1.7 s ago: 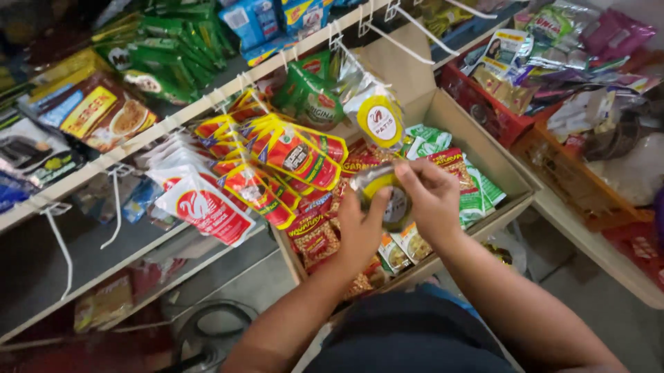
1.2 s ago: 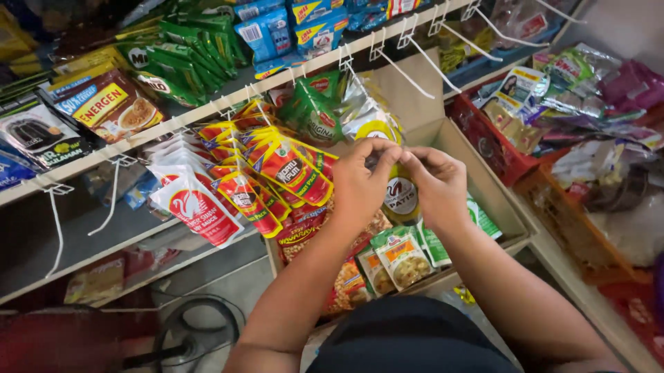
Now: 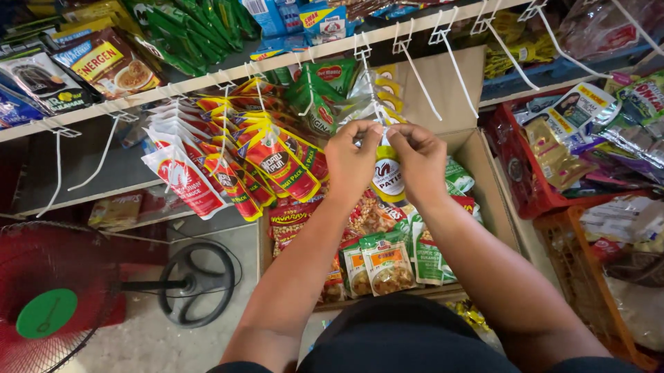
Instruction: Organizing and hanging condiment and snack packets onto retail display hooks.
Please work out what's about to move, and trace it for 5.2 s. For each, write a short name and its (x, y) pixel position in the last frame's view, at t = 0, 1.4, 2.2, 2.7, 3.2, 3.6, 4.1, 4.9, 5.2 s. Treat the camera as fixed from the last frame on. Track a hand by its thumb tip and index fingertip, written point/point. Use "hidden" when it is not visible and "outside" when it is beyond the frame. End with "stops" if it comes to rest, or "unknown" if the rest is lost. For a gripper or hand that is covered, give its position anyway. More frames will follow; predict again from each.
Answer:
yellow Patis pouch: (386, 171) (397, 159) (405, 163) stops
red and yellow Datu Puti pouch: hidden hidden hidden hidden hidden (411, 267) (391, 270) (336, 231) (328, 228)
left hand: (378, 128)/(375, 126) (376, 137)/(377, 121) (418, 220)/(420, 219) (402, 210)/(402, 198) (406, 235)/(408, 228) (410, 275)/(411, 268) (389, 295)/(383, 278) (308, 235)/(318, 229) (298, 233)/(307, 233)
right hand: (391, 133)/(388, 131) (405, 127)/(404, 123) (428, 221)/(426, 213) (414, 247)/(414, 235) (420, 237)/(411, 239) (413, 243)/(399, 251) (391, 265)/(384, 265) (339, 224)/(333, 212) (341, 206)/(336, 201)

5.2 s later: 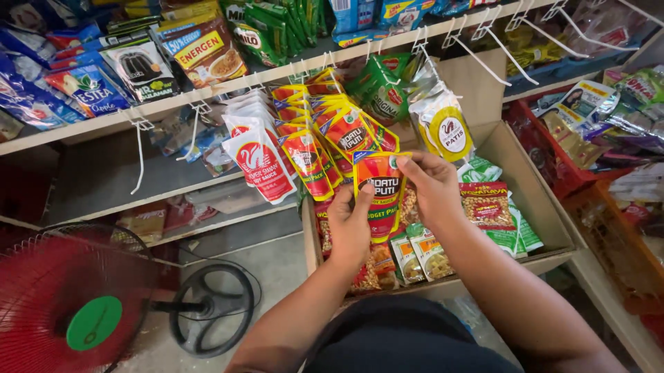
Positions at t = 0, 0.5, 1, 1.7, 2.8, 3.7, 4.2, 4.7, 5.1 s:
red and yellow Datu Puti pouch: (380, 195) (375, 172) (361, 148) (359, 148) (359, 158) (364, 150) stops
red Nagaraya cracker nuts packet: (339, 226) (339, 226) (339, 226) (339, 226) (339, 226) (350, 236) (355, 241) (352, 239) (358, 254)
left hand: (368, 187)/(374, 187) (367, 151)/(362, 145) (351, 118)/(348, 118) (350, 116)/(344, 118) (356, 150)/(352, 123) (381, 217)/(385, 204) (359, 246)/(345, 223) (365, 263)/(365, 237) (365, 276)/(373, 267)
right hand: (404, 161)/(398, 159) (384, 148)/(378, 150) (366, 120)/(361, 121) (364, 120)/(359, 122) (361, 127)/(359, 129) (390, 201)/(389, 202) (412, 262)/(412, 261) (389, 283)/(394, 270) (396, 279)/(398, 281)

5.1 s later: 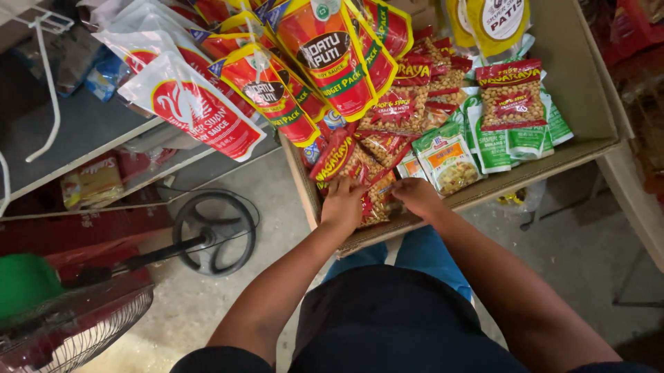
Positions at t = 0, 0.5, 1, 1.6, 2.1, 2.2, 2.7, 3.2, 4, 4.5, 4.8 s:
green McCormick curry mix packet: (447, 161) (447, 161) (439, 158) (431, 153) (407, 173) (399, 177) (279, 207) (67, 260) (18, 203) (28, 176) outside
red Nagaraya cracker nuts packet: (345, 168) (355, 163) (318, 167) stops
left hand: (357, 199)/(365, 187) (350, 167)/(346, 142) (421, 186)/(412, 161) (429, 169)/(420, 158) (393, 178)/(392, 175) (383, 171)/(384, 166) (253, 195)/(246, 177) (15, 239)/(9, 229) outside outside outside
right hand: (392, 191)/(394, 191) (397, 193)/(399, 188) (444, 167)/(462, 146) (437, 165)/(445, 143) (415, 145)/(410, 141) (405, 143)/(397, 134) (295, 153)/(291, 144) (92, 196)/(84, 184) (46, 147)/(46, 145) (68, 147)/(32, 103) (29, 176)/outside

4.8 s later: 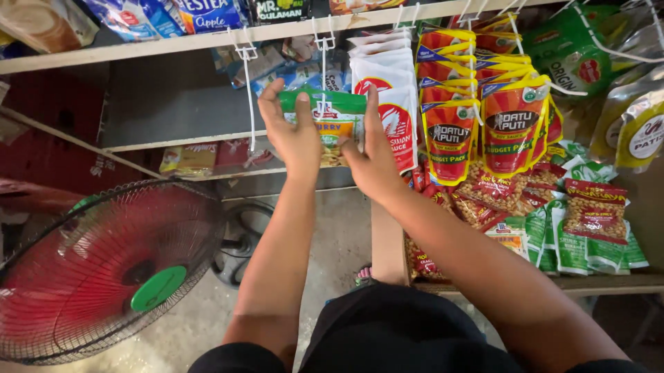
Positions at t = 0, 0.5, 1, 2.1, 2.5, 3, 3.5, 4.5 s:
green McCormick curry mix packet: (327, 127) (320, 104) (315, 78) (330, 76) stops
green McCormick curry mix packet: (508, 238) (508, 238) (508, 238) (508, 238) (508, 238) (508, 238) (513, 253) (502, 257)
left hand: (302, 96)/(280, 83) (297, 75)/(279, 64) (296, 54)/(277, 41) (308, 112)/(276, 100) (408, 191)/(402, 179) (501, 269)/(511, 250) (496, 274)/(487, 254) (498, 262)/(478, 245)
right hand: (345, 142)/(374, 85) (334, 128)/(348, 81) (330, 107)/(344, 63) (337, 138)/(344, 102) (412, 199)/(403, 188) (507, 256)/(498, 248) (543, 274)/(535, 268) (511, 274)/(507, 273)

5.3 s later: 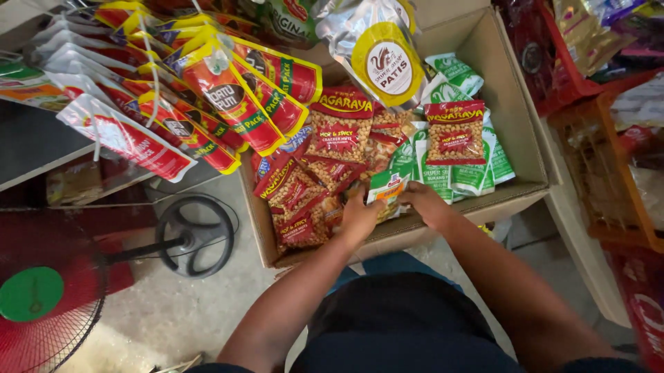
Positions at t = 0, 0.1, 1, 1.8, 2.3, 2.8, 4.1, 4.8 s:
green McCormick curry mix packet: (389, 194) (383, 194) (304, 215) (86, 233) (30, 216) (49, 205) (19, 136) (14, 122)
left hand: (383, 200)/(374, 185) (378, 203)/(370, 185) (287, 212)/(288, 204) (38, 231)/(35, 230) outside outside outside (65, 155)/(6, 152)
right hand: (399, 196)/(397, 194) (398, 194)/(397, 192) (321, 196)/(317, 190) (94, 210)/(92, 202) (35, 184)/(31, 174) (48, 173)/(42, 164) (33, 156)/(39, 89) (66, 193)/(34, 141)

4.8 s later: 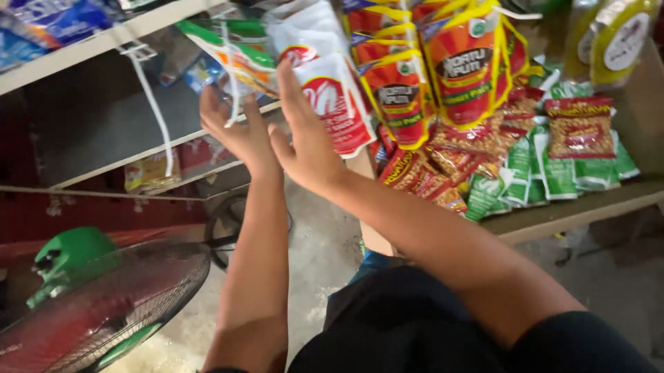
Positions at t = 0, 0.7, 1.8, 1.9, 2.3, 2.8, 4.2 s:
red Nagaraya cracker nuts packet: (469, 137) (469, 137) (469, 137) (469, 137) (469, 137) (469, 137) (569, 154)
red Nagaraya cracker nuts packet: (456, 164) (456, 164) (456, 164) (456, 164) (446, 138) (448, 152) hidden
left hand: (250, 99)/(209, 87) (381, 151)/(382, 139) (475, 202)/(475, 190) (471, 201)/(472, 184) (438, 157)/(439, 138) (461, 206)/(456, 176) (483, 134)/(471, 115)
right hand: (277, 128)/(286, 66) (395, 178)/(392, 145) (493, 201)/(483, 196) (488, 202)/(480, 193) (471, 198)/(465, 178) (490, 190)/(491, 161) (544, 170)/(566, 141)

